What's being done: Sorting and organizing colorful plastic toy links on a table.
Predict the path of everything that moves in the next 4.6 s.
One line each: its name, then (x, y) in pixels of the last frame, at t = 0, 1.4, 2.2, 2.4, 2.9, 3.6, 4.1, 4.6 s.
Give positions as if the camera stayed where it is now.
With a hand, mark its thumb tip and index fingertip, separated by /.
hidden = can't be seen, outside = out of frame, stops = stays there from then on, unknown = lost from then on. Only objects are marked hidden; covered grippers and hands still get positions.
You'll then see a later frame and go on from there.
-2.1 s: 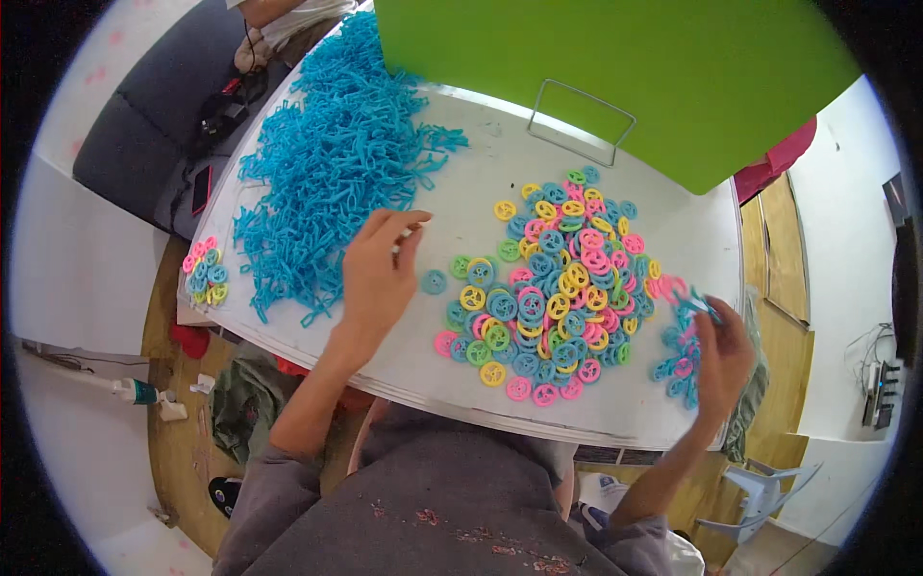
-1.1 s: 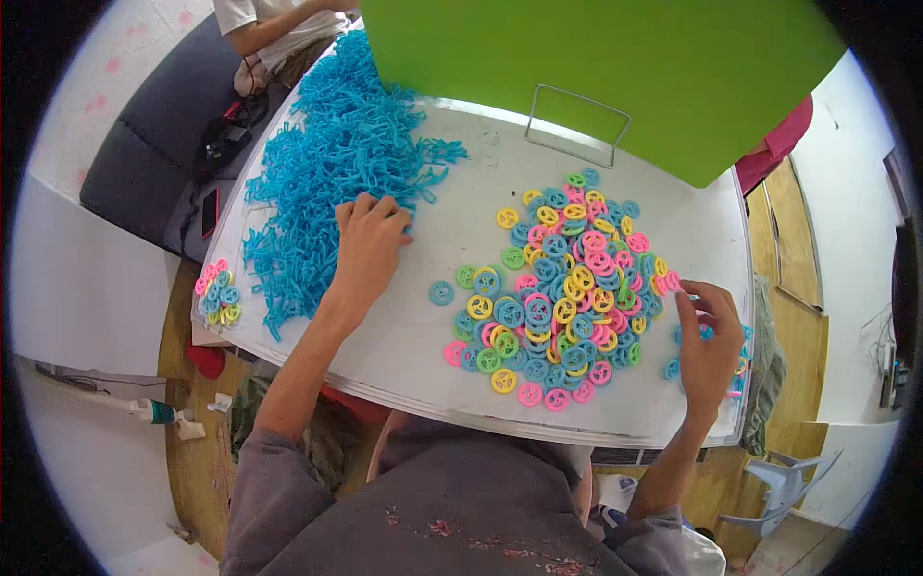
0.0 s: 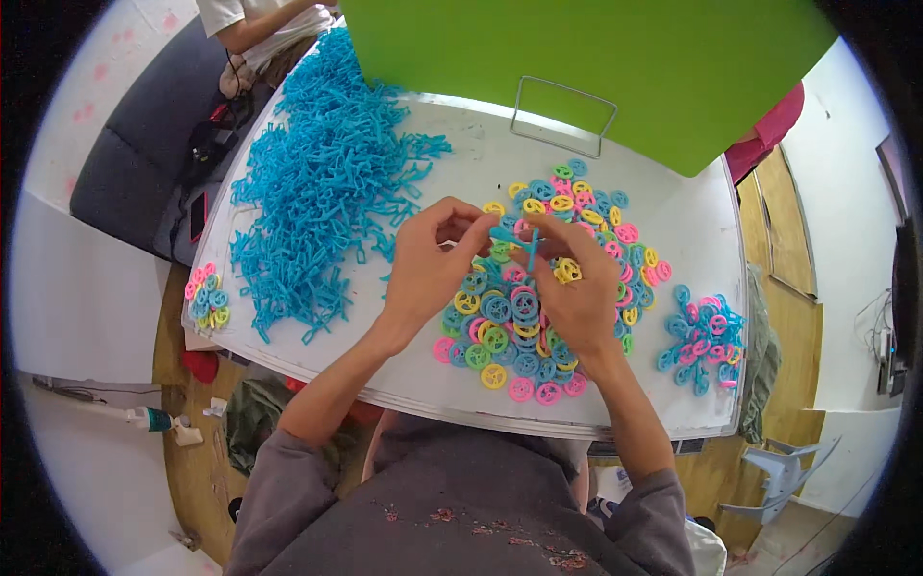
blue plastic bike frame: (519, 242) (567, 271) (555, 275) (556, 270) (564, 264) (546, 266) (571, 271) (555, 268)
light blue plastic wheel: hidden (494, 269) (515, 264) (515, 264) (533, 264) (505, 259) hidden hidden
light blue plastic wheel: (427, 291) (427, 291) (427, 291) (427, 291) (427, 291) (427, 291) (427, 291) (497, 267)
left hand: (490, 222)/(487, 223) (486, 274)/(479, 259) (511, 264)/(513, 251) (512, 267)/(514, 253) (517, 260)/(518, 253) (506, 263)/(510, 246) (442, 263)/(439, 245) (487, 264)/(481, 256)
right hand: (526, 260)/(529, 227) (559, 280)/(560, 266) (549, 286)/(552, 277) (545, 282)/(549, 271) (559, 268)/(553, 263) (560, 280)/(555, 265) (561, 277)/(556, 272) (547, 281)/(548, 262)

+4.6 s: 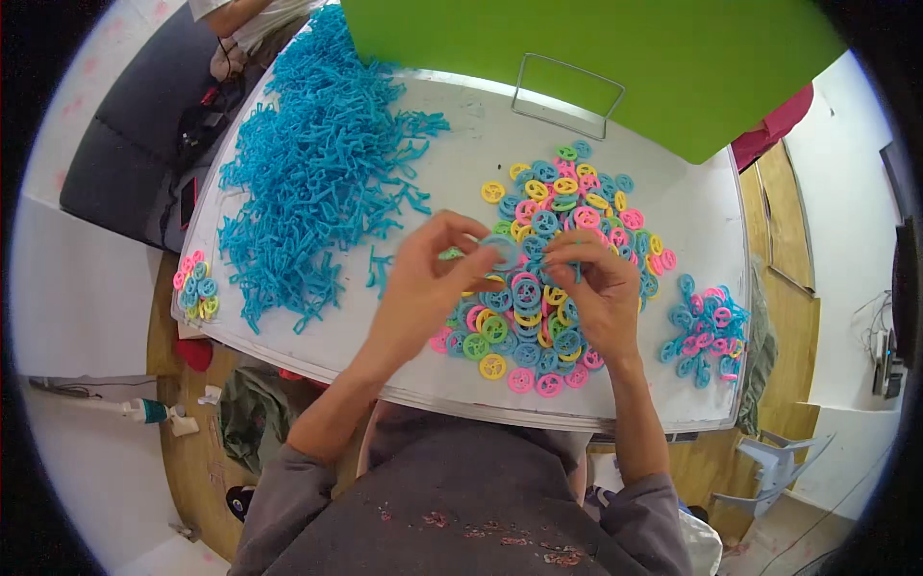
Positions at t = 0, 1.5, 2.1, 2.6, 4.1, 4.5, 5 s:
light blue plastic wheel: (499, 253) (538, 240) (539, 239) (551, 268) hidden hidden hidden
blue plastic bike frame: hidden hidden hidden hidden (601, 243) (577, 263) (568, 258)
light blue plastic wheel: hidden hidden hidden hidden (526, 293) (532, 253) (530, 247)
left hand: (488, 250)/(482, 241) (525, 238)/(533, 224) (519, 238)/(519, 229) (536, 266)/(538, 246) (527, 291)/(523, 275) (527, 249)/(525, 239) (523, 251)/(521, 243)
right hand: (551, 268)/(553, 248) (554, 253)/(557, 240) (552, 252)/(555, 239) (593, 274)/(593, 252) (589, 253)/(593, 231) (575, 270)/(572, 253) (559, 271)/(558, 257)

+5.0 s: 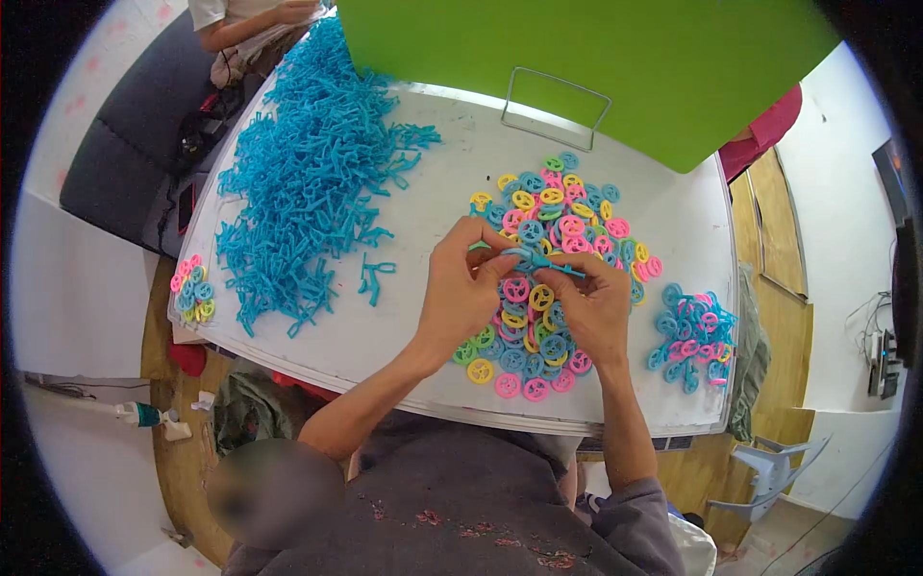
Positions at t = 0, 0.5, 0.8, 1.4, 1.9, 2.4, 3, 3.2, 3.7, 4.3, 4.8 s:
blue plastic bike frame: (554, 265) (561, 261) (559, 262) (546, 297) (572, 265) (551, 264) (543, 273) (548, 267) (553, 261) (543, 265) (537, 267)
light blue plastic wheel: (516, 255) (526, 261) (522, 257) (533, 285) hidden hidden hidden hidden hidden hidden hidden
light blue plastic wheel: hidden hidden hidden hidden (489, 275) (514, 261) (513, 265) (523, 254) (528, 253) (526, 255) (519, 261)
left hand: (509, 259)/(508, 251) (510, 258)/(514, 249) (507, 254)/(510, 245) (526, 281)/(534, 261) (494, 287)/(486, 263) (510, 258)/(510, 249) (510, 265)/(507, 258) (514, 256)/(519, 244) (518, 248)/(524, 241) (509, 252)/(521, 240) (501, 254)/(519, 243)
right hand: (544, 278)/(544, 264) (545, 266)/(539, 258) (546, 267)/(549, 256) (552, 291)/(540, 264) (566, 265)/(566, 252) (549, 271)/(546, 257) (540, 285)/(533, 268) (539, 275)/(544, 258) (552, 265)/(558, 254) (535, 269)/(545, 265) (538, 274)/(545, 256)

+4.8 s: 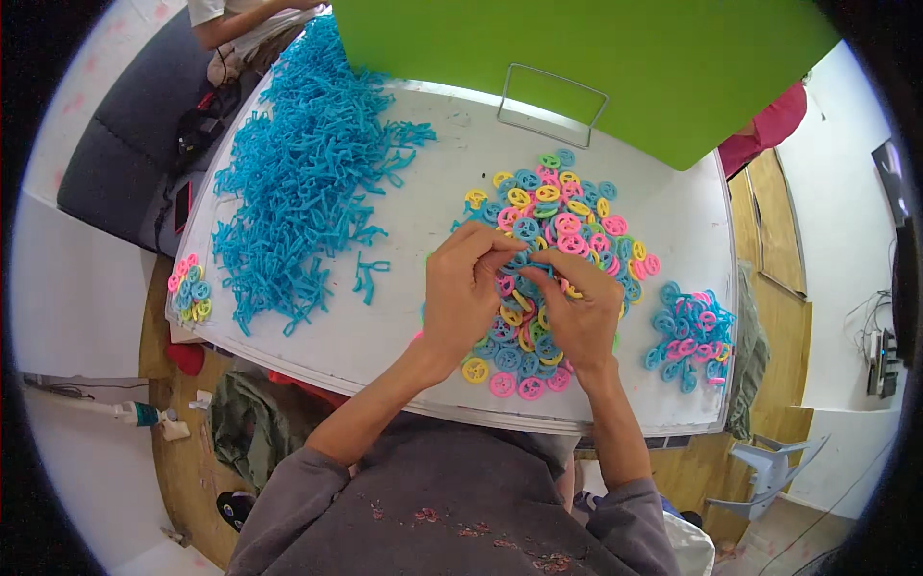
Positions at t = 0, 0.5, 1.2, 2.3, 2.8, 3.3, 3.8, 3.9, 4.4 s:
blue plastic bike frame: (534, 265) (580, 297) hidden hidden hidden hidden hidden hidden hidden
light blue plastic wheel: (515, 259) (551, 294) hidden hidden hidden hidden hidden hidden hidden
blue plastic bike frame: (470, 216) (470, 216) (468, 225) (559, 260) (552, 261) (552, 262) (539, 260) stops
light blue plastic wheel: hidden hidden hidden (495, 266) (509, 264) (509, 265) (509, 258) (511, 254) (521, 251)
left hand: (497, 252)/(515, 242) (527, 296)/(536, 260) (449, 239)/(455, 217) (488, 269)/(489, 251) (510, 265)/(513, 246) (506, 263)/(511, 251) (505, 260)/(512, 239) (506, 256)/(512, 235) (509, 256)/(515, 231)
right hand: (535, 272)/(541, 254) (584, 297)/(588, 279) (685, 298)/(693, 284) (540, 266)/(539, 252) (536, 270)/(538, 255) (533, 275)/(535, 260) (533, 270)/(538, 243) (535, 267)/(538, 249) (536, 263)/(545, 254)

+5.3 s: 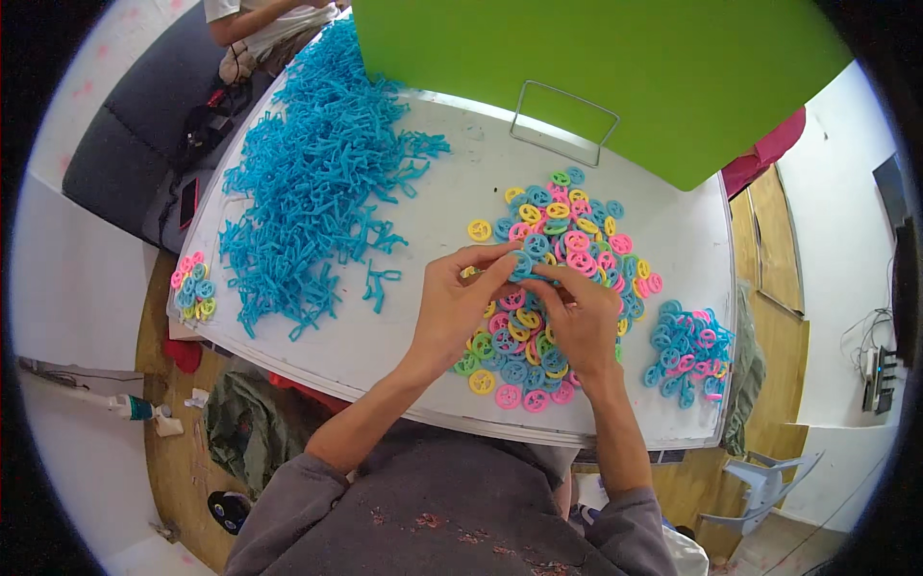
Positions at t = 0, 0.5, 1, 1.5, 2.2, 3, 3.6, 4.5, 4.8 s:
blue plastic bike frame: (542, 278) (542, 278) (539, 276) (543, 275) (551, 277) (590, 263) (584, 260) (564, 261) (562, 265)
left hand: (513, 261)/(519, 246) (507, 263)/(515, 250) (506, 261)/(514, 251) (505, 262)/(507, 252) (512, 270)/(519, 254) (548, 294)/(541, 266) (518, 247)/(518, 236) (514, 259)/(516, 256) (515, 262)/(519, 256)
right hand: (539, 282)/(543, 267) (530, 282)/(537, 272) (521, 281)/(532, 273) (524, 276)/(532, 271) (549, 288)/(550, 251) (586, 270)/(590, 255) (573, 268)/(576, 256) (552, 271)/(548, 265) (556, 270)/(546, 271)

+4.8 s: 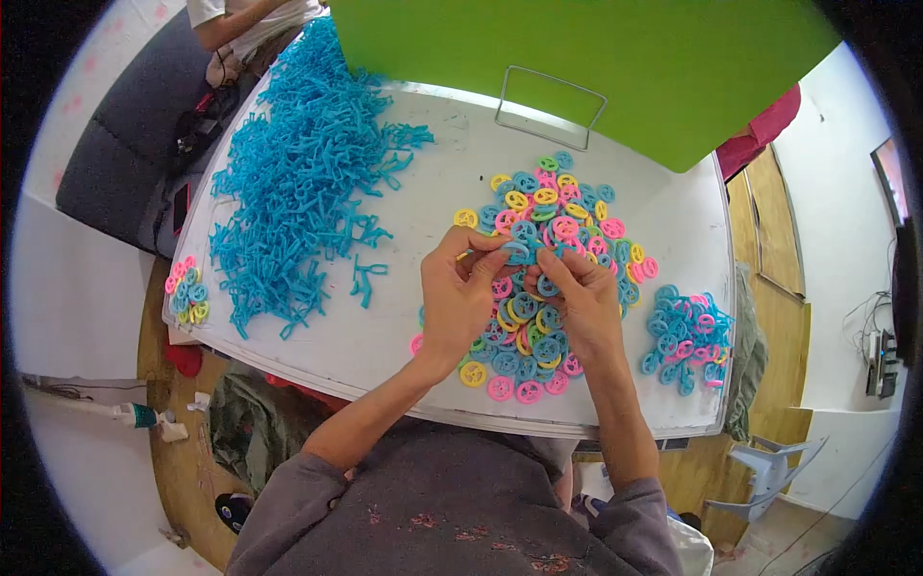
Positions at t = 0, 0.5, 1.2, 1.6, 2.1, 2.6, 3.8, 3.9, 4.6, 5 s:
blue plastic bike frame: (548, 252) (547, 252) (683, 302) hidden hidden hidden hidden hidden hidden hidden
blue plastic bike frame: hidden hidden (386, 220) (526, 279) (557, 275) (523, 284) (547, 267) (550, 270) (548, 307) (552, 275)
green plastic wheel: (433, 266) (433, 266) (433, 266) (433, 266) (433, 266) (486, 267) (505, 266) (504, 264) (509, 301) (509, 280)
left hand: (500, 250)/(503, 245) (503, 253)/(504, 242) (388, 231)/(385, 212) (495, 262)/(497, 253) (426, 261)/(424, 248) (479, 260)/(482, 258) (489, 265)/(493, 259) (492, 264)/(498, 258) (513, 311)/(525, 290) (515, 296)/(516, 265)
right hand: (542, 258)/(532, 259) (540, 264)/(540, 249) (687, 307)/(695, 306) (529, 285)/(529, 250) (551, 281)/(541, 262) (543, 290)/(526, 274) (534, 270)/(532, 264) (538, 273)/(539, 264) (572, 280)/(548, 260) (545, 287)/(546, 263)

